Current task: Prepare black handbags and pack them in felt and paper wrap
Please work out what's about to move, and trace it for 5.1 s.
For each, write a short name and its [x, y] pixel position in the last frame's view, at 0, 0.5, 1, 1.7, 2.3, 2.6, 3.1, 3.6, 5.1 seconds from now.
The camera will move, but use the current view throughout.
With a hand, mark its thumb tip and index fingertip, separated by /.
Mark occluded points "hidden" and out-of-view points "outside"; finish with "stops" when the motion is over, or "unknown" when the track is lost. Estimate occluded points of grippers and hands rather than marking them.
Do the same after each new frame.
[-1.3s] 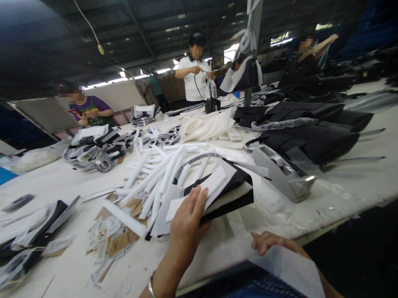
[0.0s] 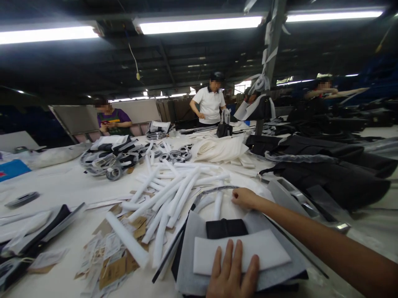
translucent paper strip: hidden [246, 191] [280, 275] outside outside outside outside outside [264, 255]
left hand: [252, 269]/[256, 257] [251, 271]/[256, 256] [251, 276]/[256, 254] [254, 280]/[265, 261] [253, 277]/[263, 260] [250, 279]/[261, 256] [261, 271]/[262, 254] [261, 273]/[267, 258] [257, 273]/[261, 265]
right hand: [229, 199]/[230, 196] [244, 199]/[240, 179] [292, 288]/[268, 277] outside [283, 277]/[265, 259] [278, 268]/[262, 253] [280, 271]/[265, 257] outside [254, 243]/[259, 248]

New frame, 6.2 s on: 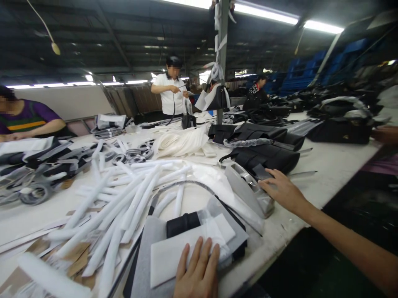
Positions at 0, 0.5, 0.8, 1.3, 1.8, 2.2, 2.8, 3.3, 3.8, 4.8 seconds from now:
piece of clear tape: hidden [268, 181] [279, 202] [284, 211] [243, 219] [208, 225] [206, 219] [205, 219] [206, 216] hidden
left hand: [213, 264]/[218, 246] [206, 262]/[218, 246] [207, 263]/[218, 248] [209, 263]/[218, 248] [214, 268]/[220, 249] [212, 267]/[218, 249] [210, 260]/[217, 249] [211, 261]/[217, 248] [212, 264]/[217, 246] [153, 294]/[169, 263]
right hand: [258, 182]/[260, 186] [279, 172]/[267, 182] [298, 195]/[283, 199] [285, 205]/[283, 206] unknown

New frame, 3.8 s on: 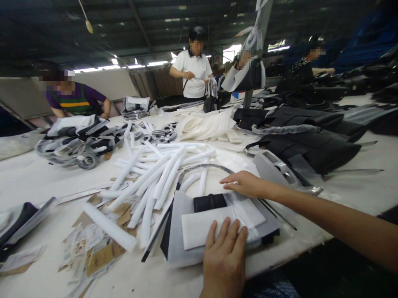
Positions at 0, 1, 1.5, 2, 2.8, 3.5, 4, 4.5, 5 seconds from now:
black handbag with white wrap and foam pad: [219, 223] [222, 223] [205, 200] [178, 186] [208, 189] [242, 225] [245, 231] [239, 218] [245, 224]
translucent paper strip: [245, 219] [245, 224] [212, 196] [184, 173] [228, 181] [268, 225] stops
translucent paper strip: hidden hidden hidden [244, 172] hidden hidden hidden [207, 177] [209, 182]
left hand: [242, 243]/[248, 229] [185, 254]/[200, 233] [180, 242]/[173, 220] [171, 222]/[155, 210] [182, 228]/[180, 208] [201, 246]/[213, 234] [212, 251]/[220, 242] [206, 237]/[215, 226] [209, 238]/[219, 228]
right hand: [224, 192]/[219, 189] [242, 280]/[237, 282] [230, 280]/[219, 269] [252, 189]/[246, 190] [226, 244]/[215, 224] [217, 181]/[220, 183] [201, 179]/[202, 175] [208, 176]/[209, 172] [208, 170]/[208, 167]

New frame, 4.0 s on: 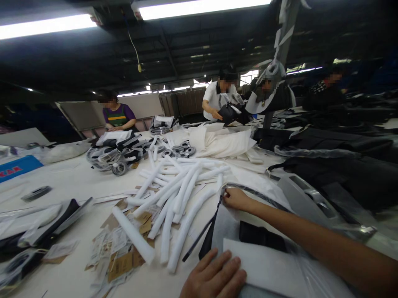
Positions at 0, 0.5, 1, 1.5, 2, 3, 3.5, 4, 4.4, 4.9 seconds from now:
black handbag with white wrap and foam pad: [274, 265] [265, 247] [273, 257] [270, 256] [272, 258] [271, 255] [271, 254] stops
translucent paper strip: hidden [225, 195] [228, 202] [226, 234] [227, 268] outside outside outside outside outside
left hand: [234, 282]/[243, 273] [227, 263]/[237, 252] [231, 265]/[242, 256] [230, 267]/[241, 252] [226, 264]/[233, 250] [226, 271]/[235, 248] [226, 264]/[238, 251] [226, 270]/[238, 256] stops
right hand: [219, 198]/[220, 193] [226, 194]/[228, 190] [228, 188]/[227, 185] [236, 244]/[225, 217] [240, 277]/[232, 281] [240, 271]/[229, 255] [246, 276]/[231, 268] outside outside outside

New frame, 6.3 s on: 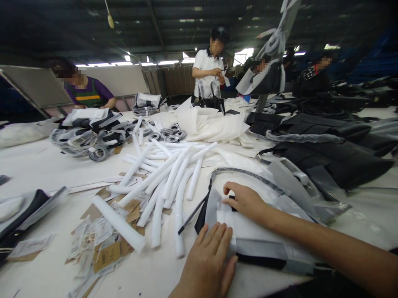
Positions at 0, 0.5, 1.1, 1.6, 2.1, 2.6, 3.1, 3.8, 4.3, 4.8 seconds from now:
black handbag with white wrap and foam pad: [258, 228] [261, 228] [259, 227] [260, 227] [262, 228] [258, 231] [257, 227] [260, 228] [261, 228] [256, 240]
translucent paper strip: [295, 251] [295, 251] [295, 251] [295, 251] [295, 251] [295, 251] [295, 251] [295, 251] [300, 245] [302, 241]
piece of clear tape: hidden [325, 177] [343, 183] [348, 223] [327, 220] [224, 213] [225, 206] [224, 202] hidden hidden
left hand: [234, 257]/[233, 230] [231, 253]/[231, 230] [227, 250]/[232, 230] [225, 247]/[233, 229] [228, 251]/[231, 231] [236, 253]/[232, 230] [233, 249]/[230, 229] [224, 248]/[230, 230] [258, 217]/[260, 205] [251, 217]/[244, 199]
right hand: [226, 198]/[226, 194] [329, 187]/[331, 192] [380, 194]/[354, 196] [355, 220]/[343, 221] [341, 232]/[333, 231] [224, 218]/[225, 213] [222, 208]/[227, 199] [221, 191]/[227, 197] [297, 235]/[289, 212] [298, 238]/[297, 215]

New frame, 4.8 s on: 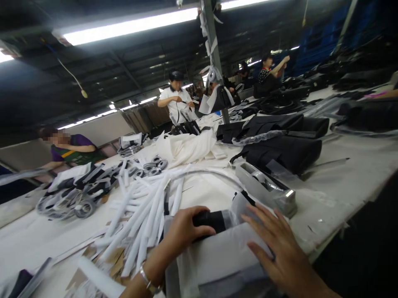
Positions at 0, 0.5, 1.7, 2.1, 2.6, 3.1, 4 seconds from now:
black handbag with white wrap and foam pad: [218, 252] [195, 232] [201, 229] [197, 237] [200, 224] [198, 222] [198, 227]
translucent paper strip: [252, 240] hidden [228, 232] [222, 233] [221, 217] [216, 213] [219, 220]
translucent paper strip: hidden hidden hidden [161, 264] [168, 251] [174, 241] [176, 244]
left hand: [214, 230]/[210, 214] [204, 234]/[202, 214] [204, 228]/[199, 206] [199, 211]/[197, 203] [193, 254]/[195, 228] [157, 243]/[155, 227] [172, 245]/[174, 231]
right hand: [251, 238]/[243, 216] [222, 212]/[212, 204] [221, 212]/[210, 203] [226, 246]/[210, 218] [226, 228]/[210, 220] [229, 201]/[228, 190] [221, 220]/[216, 202]

